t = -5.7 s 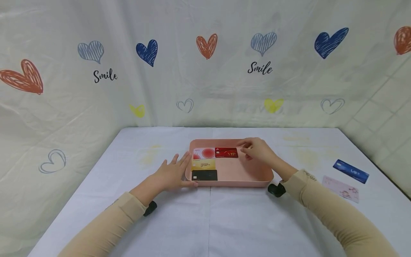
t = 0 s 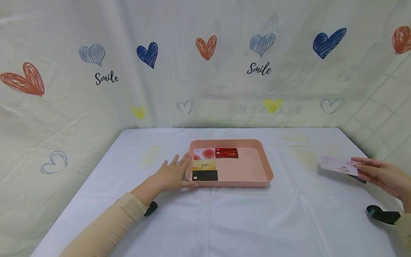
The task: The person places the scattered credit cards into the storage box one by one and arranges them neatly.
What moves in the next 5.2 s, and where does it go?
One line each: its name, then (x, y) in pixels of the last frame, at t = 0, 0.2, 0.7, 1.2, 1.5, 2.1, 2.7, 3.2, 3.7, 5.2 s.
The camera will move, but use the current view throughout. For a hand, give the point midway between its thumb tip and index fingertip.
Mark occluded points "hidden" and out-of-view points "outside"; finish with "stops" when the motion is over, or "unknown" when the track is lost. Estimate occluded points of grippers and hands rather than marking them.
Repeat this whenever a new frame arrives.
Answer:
pale pink floral card: (339, 166) (335, 162) (324, 158) (313, 152) (303, 149) (285, 147) (267, 146) (252, 146) (239, 149) (229, 162)
right hand: (361, 163) (356, 160) (343, 155) (334, 150) (324, 146) (303, 142) (284, 141) (268, 141) (253, 144) (241, 155)

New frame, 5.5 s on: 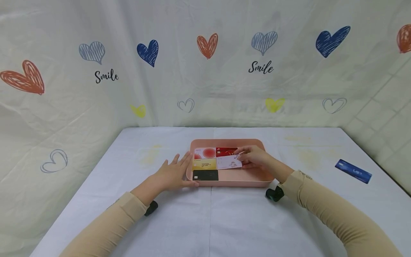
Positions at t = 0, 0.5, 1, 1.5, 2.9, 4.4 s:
right hand: (241, 156) (241, 161) (242, 163) (242, 164) (244, 163) (279, 144)

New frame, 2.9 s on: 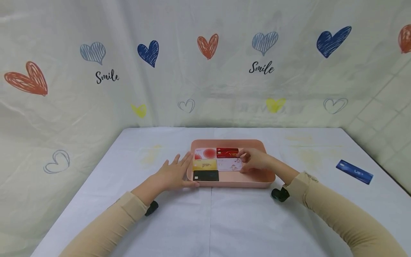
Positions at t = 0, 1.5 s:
right hand: (244, 164) (279, 145)

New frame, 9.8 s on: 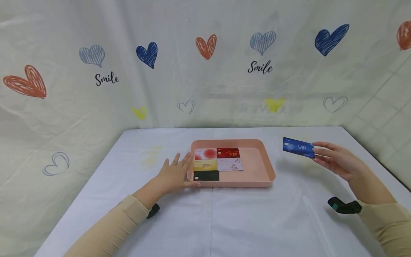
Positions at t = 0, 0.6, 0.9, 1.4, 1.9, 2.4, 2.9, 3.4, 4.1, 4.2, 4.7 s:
blue VIP card: (299, 148) (277, 153) (267, 155) (253, 158) (243, 161) (237, 163) (233, 166) (233, 171) (233, 173) (233, 173) hidden
right hand: (319, 147) (296, 151) (286, 152) (272, 154) (260, 156) (253, 158) (247, 161) (246, 165) (246, 169) (246, 170) unknown

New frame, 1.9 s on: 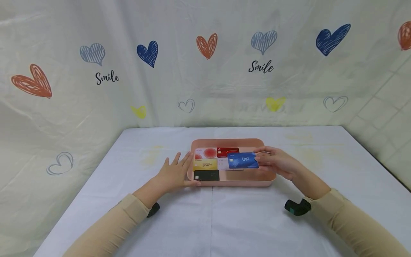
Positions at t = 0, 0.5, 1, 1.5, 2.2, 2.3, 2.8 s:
blue VIP card: (243, 161) (238, 162) (233, 166) (233, 170) (234, 173) (234, 173) hidden
right hand: (261, 156) (253, 158) (248, 161) (247, 165) (246, 169) (246, 169) unknown

